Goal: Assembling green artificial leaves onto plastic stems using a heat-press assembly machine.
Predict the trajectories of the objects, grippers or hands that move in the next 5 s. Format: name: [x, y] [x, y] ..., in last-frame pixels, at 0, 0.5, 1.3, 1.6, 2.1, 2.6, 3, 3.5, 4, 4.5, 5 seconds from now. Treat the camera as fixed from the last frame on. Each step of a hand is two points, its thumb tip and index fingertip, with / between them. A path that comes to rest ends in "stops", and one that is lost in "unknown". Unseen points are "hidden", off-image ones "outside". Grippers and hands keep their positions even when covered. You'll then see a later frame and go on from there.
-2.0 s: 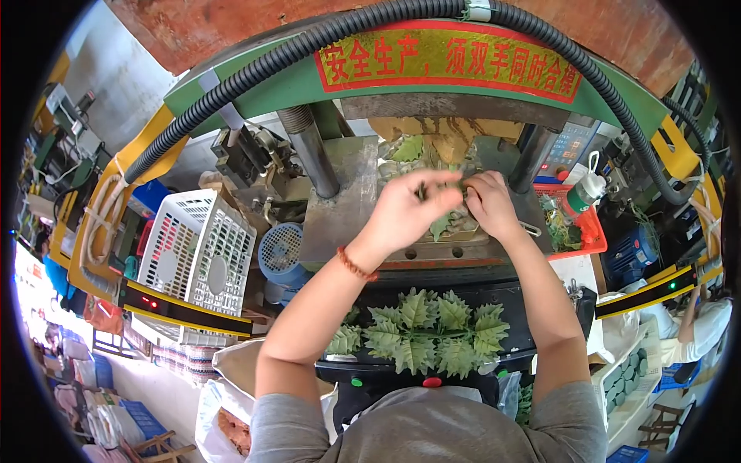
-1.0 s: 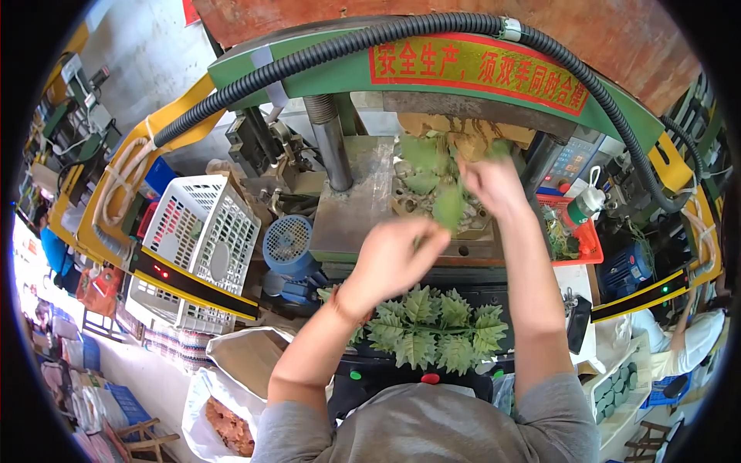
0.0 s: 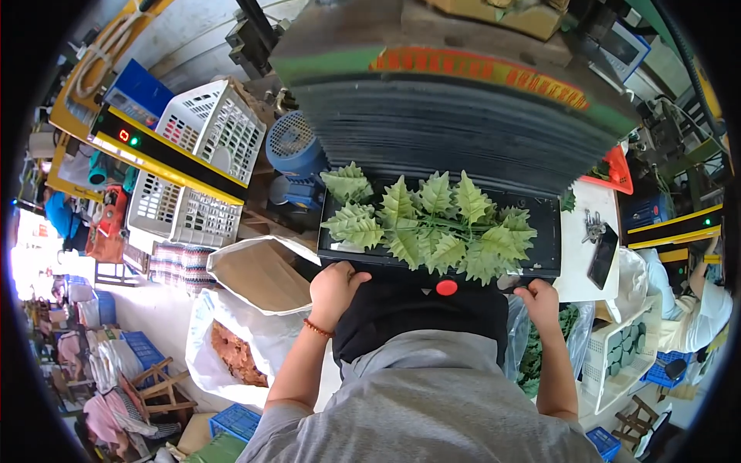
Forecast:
green leaf sprig on plastic stem: [431, 225] [434, 222] [449, 225] [449, 225] [449, 225] [449, 225] hidden hidden hidden hidden hidden
small stack of green leaves: hidden hidden [523, 241] [457, 309] [466, 328] [494, 287] [498, 235] [481, 307] [453, 317] [385, 220] [430, 206]
left hand: [366, 277]/[348, 283] [395, 239]/[388, 233] [433, 234]/[422, 233] [452, 288]/[448, 294] [459, 312]/[456, 317] [482, 275]/[480, 272] [497, 231]/[491, 229] [471, 303]/[459, 300] [444, 321]/[433, 323] [371, 230]/[374, 215] [412, 196]/[413, 202]
right hand: [517, 293]/[531, 298] [480, 249]/[485, 233] [507, 255]/[519, 236] [464, 308]/[469, 300] [483, 320]/[485, 313] [509, 276]/[506, 274] [510, 223]/[506, 216] [495, 291]/[496, 287] [466, 301]/[467, 298] [491, 247]/[489, 244] [454, 209]/[449, 202]

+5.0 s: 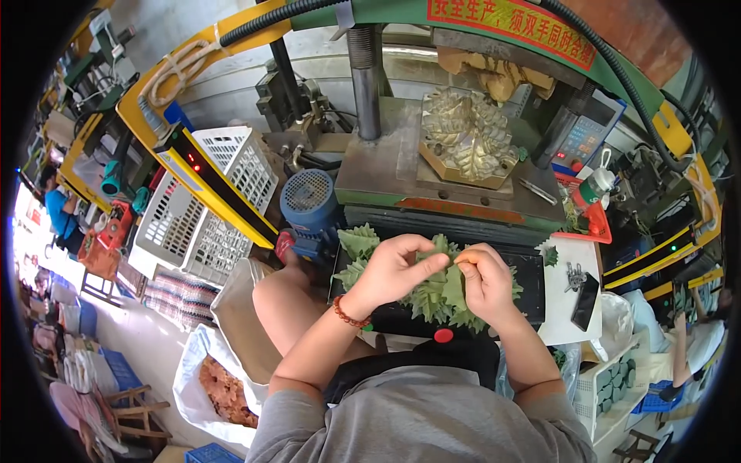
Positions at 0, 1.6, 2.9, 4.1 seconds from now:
small stack of green leaves: [442, 264] [432, 159] [382, 181] [390, 179]
left hand: [429, 256]/[430, 260] [417, 150]/[415, 155] [383, 154]/[381, 162] [383, 178]/[381, 171]
right hand: [460, 266]/[457, 261] [509, 70]/[492, 51] [416, 137]/[414, 125] [438, 130]/[432, 127]

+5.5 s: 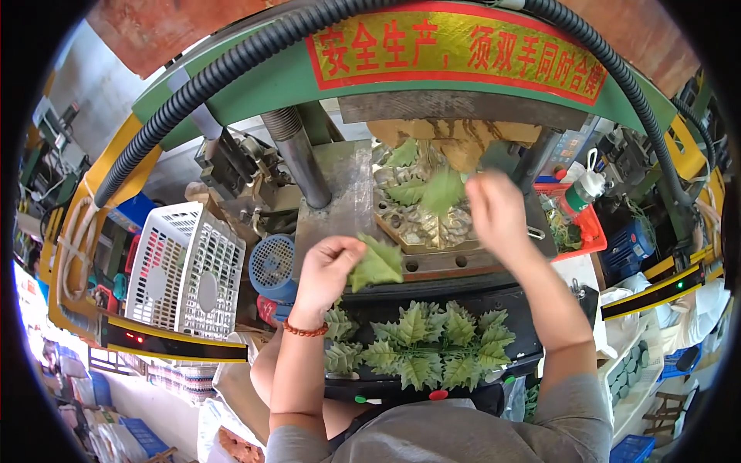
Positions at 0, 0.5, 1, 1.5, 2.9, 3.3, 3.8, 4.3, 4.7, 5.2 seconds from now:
small stack of green leaves: [376, 263] [380, 268] [351, 262] [369, 287] hidden hidden hidden hidden hidden hidden
small green leaf: [441, 190] [444, 162] stops
medium green leaf: hidden hidden hidden [442, 250] [469, 183] [455, 176] [470, 187] [464, 190] [464, 197] [464, 197]
large green leaf: hidden hidden hidden hidden [464, 213] [444, 211] [443, 203] [446, 219] [449, 230] [449, 230]
left hand: [378, 256]/[381, 265] [372, 253]/[371, 261] [340, 261]/[343, 267] [361, 284]/[359, 286] [443, 275]/[442, 273] [455, 262]/[438, 235] [400, 225]/[396, 211] [443, 261]/[441, 236] [475, 175]/[465, 184] [422, 200]/[416, 208]
right hand: [467, 193]/[465, 193] [418, 218]/[413, 204] [456, 232]/[450, 226] [443, 248]/[440, 240] [472, 138]/[469, 138] [473, 183]/[472, 183] [470, 231]/[450, 223] [481, 197]/[476, 183] [486, 194]/[477, 184] [464, 103]/[457, 91]

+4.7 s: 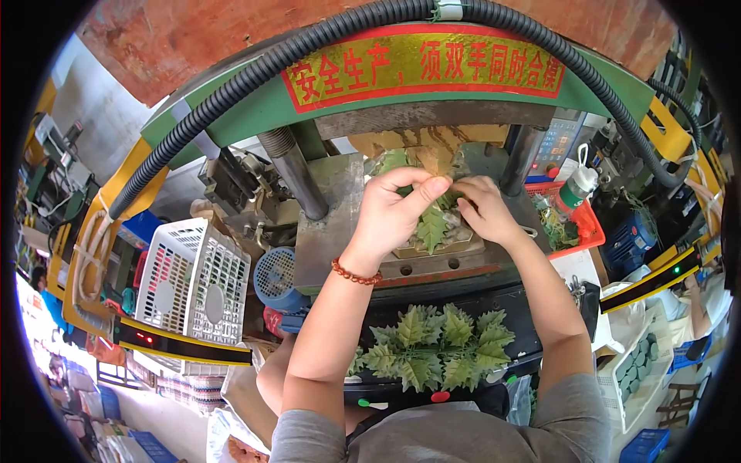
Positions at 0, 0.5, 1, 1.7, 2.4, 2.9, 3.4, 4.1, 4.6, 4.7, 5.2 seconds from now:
green leaf sprig on plastic stem: hidden [415, 172] [411, 355] [427, 345] [441, 355] [431, 352] [400, 369] hidden hidden hidden hidden
small stack of light green leaves: hidden hidden hidden hidden hidden hidden [419, 391] [373, 398] [368, 378] [367, 381] [352, 346]
left hand: [444, 180]/[438, 189] [401, 206]/[397, 214] [355, 367]/[348, 371] [370, 399]/[353, 403] [412, 360]/[411, 355] [397, 370]/[396, 356] [394, 395]/[395, 381] [314, 385]/[309, 385] [314, 385]/[309, 374] [351, 384]/[345, 377] [354, 338]/[352, 343]
right hand: [465, 198]/[457, 189] [437, 114]/[430, 103] [466, 354]/[476, 352] [505, 380]/[520, 383] [472, 366]/[469, 354] [461, 360]/[465, 341] [436, 395]/[435, 381] [375, 402]/[388, 404] [369, 388]/[383, 386] [371, 390]/[384, 387] [423, 379]/[425, 375]

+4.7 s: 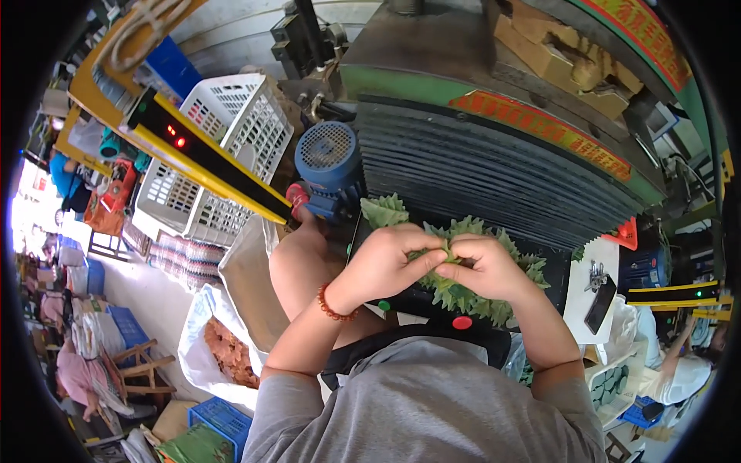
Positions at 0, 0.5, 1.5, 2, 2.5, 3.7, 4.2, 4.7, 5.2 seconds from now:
small stack of light green leaves: [447, 253] [446, 205] [515, 205] [498, 146] [467, 111] [441, 138] [436, 144] [458, 159] [488, 156]
left hand: [431, 252]/[426, 241] [451, 196]/[446, 202] [502, 185]/[501, 179] [482, 138]/[483, 135] [456, 106]/[451, 104] [431, 130]/[425, 128] [428, 136]/[426, 131] [452, 147]/[448, 148] [484, 146]/[475, 147]
right hand: [445, 268]/[459, 268] [529, 254]/[535, 248] [545, 175]/[544, 167] [581, 41]/[561, 18] [544, 48]/[524, 38] [472, 96]/[466, 93] [492, 87]/[493, 86] [488, 114]/[488, 107] [514, 164]/[520, 157]

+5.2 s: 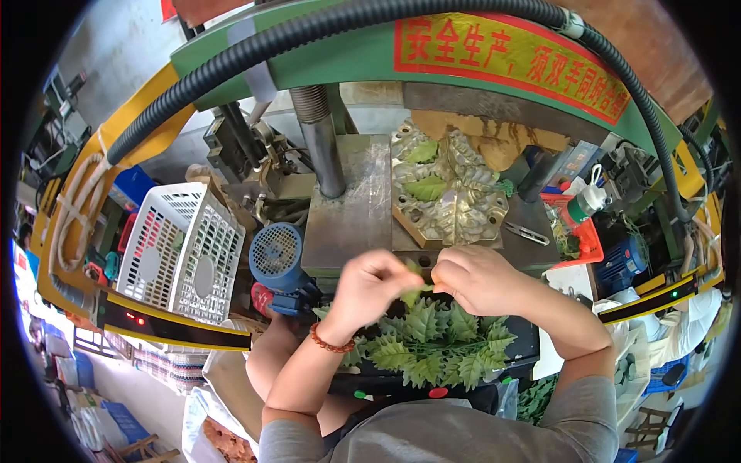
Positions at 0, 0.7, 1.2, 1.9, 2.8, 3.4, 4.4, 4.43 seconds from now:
green leaf sprig on plastic stem: hidden hidden hidden hidden hidden hidden [469, 221] [467, 252]
small stack of light green leaves: [412, 285] [457, 238] [444, 278] [382, 259] hidden hidden hidden hidden
large dark green leaf: hidden hidden hidden [465, 266] [477, 209] [470, 217] [463, 218] [463, 218]
left hand: [407, 274]/[399, 277] [444, 241]/[437, 205] [448, 268]/[429, 230] [369, 249]/[365, 239] [469, 231]/[472, 215] [466, 257]/[470, 241] [445, 287]/[433, 297] [430, 318]/[419, 327]
right hand: [441, 285]/[445, 278] [462, 217]/[462, 213] [450, 260]/[454, 254] [483, 256]/[480, 248] [486, 185]/[486, 182] [479, 190]/[482, 192] [491, 211]/[486, 216] [499, 256]/[497, 261]

